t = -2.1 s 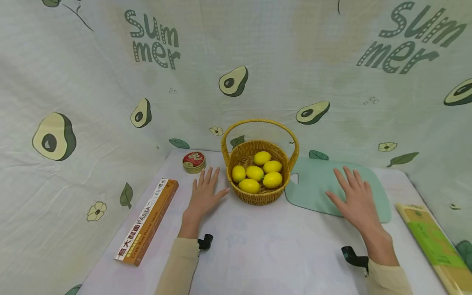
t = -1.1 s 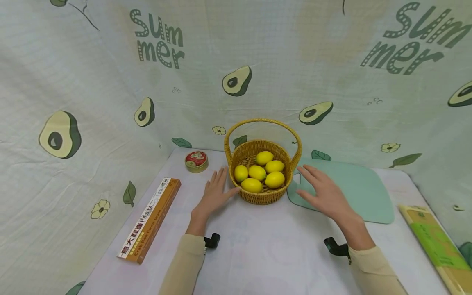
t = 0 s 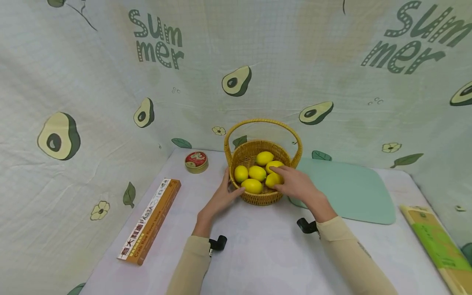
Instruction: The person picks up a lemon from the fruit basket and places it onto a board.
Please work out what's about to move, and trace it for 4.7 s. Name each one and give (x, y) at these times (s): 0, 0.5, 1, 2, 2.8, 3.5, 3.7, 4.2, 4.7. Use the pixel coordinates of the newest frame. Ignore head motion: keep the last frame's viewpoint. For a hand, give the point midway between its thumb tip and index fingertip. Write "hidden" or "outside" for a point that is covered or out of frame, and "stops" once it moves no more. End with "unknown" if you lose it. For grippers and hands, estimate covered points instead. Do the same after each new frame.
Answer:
yellow lemon: (274, 180) (271, 182) (269, 182) (285, 178) (308, 189) (314, 174) stops
right hand: (274, 179) (274, 180) (271, 181) (286, 178) (310, 189) (318, 173) (317, 171) stops

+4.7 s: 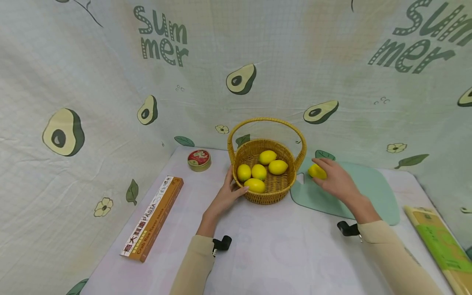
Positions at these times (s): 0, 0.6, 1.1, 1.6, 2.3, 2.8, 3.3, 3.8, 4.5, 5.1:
yellow lemon: (278, 167) (278, 167) (275, 167) (272, 170) (273, 173) (285, 174) (304, 180) (315, 190) (316, 186) (319, 185)
right hand: (317, 171) (288, 178) (275, 169) (275, 170) (276, 173) (286, 175) (305, 181) (319, 189) (319, 186) (302, 179)

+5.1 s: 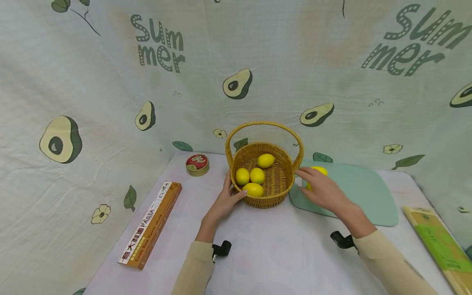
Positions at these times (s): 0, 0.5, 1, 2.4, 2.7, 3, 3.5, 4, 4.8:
yellow lemon: (253, 190) (253, 190) (252, 189) (263, 185) (271, 185) (278, 183) (298, 190) (309, 204) (318, 200)
right hand: (300, 182) (271, 183) (253, 188) (262, 186) (270, 185) (278, 184) (297, 192) (310, 206) (321, 203)

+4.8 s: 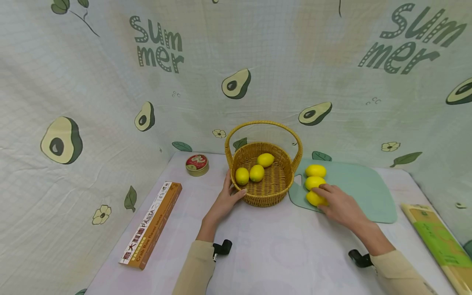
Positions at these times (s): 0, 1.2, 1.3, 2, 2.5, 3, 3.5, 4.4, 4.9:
yellow lemon: (265, 160) (265, 160) (265, 160) (265, 160) (265, 160) (264, 160) (262, 165) (270, 175) (272, 179)
right hand: (320, 201) (285, 183) (283, 179) (273, 169) (270, 160) (268, 161) (264, 166) (270, 175) (272, 180)

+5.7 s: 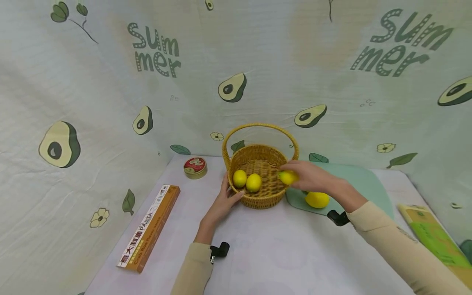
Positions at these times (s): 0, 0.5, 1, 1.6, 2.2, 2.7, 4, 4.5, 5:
yellow lemon: (288, 177) (309, 176) (331, 173) (342, 176) (336, 178) (341, 179) stops
right hand: (288, 178) (308, 178) (330, 175) (342, 176) (340, 178) (334, 174) (274, 184) (260, 182) (254, 185)

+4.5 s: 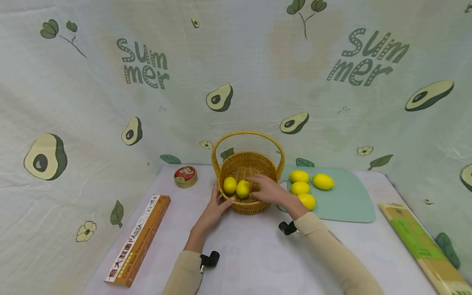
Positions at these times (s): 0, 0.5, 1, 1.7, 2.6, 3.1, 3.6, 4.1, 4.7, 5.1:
yellow lemon: (243, 188) (244, 190) (242, 193) (256, 188) (292, 185) (313, 187) (323, 191) stops
right hand: (249, 188) (244, 191) (240, 195) (256, 190) (291, 187) (315, 188) (325, 193) (324, 193) (315, 189) (290, 187)

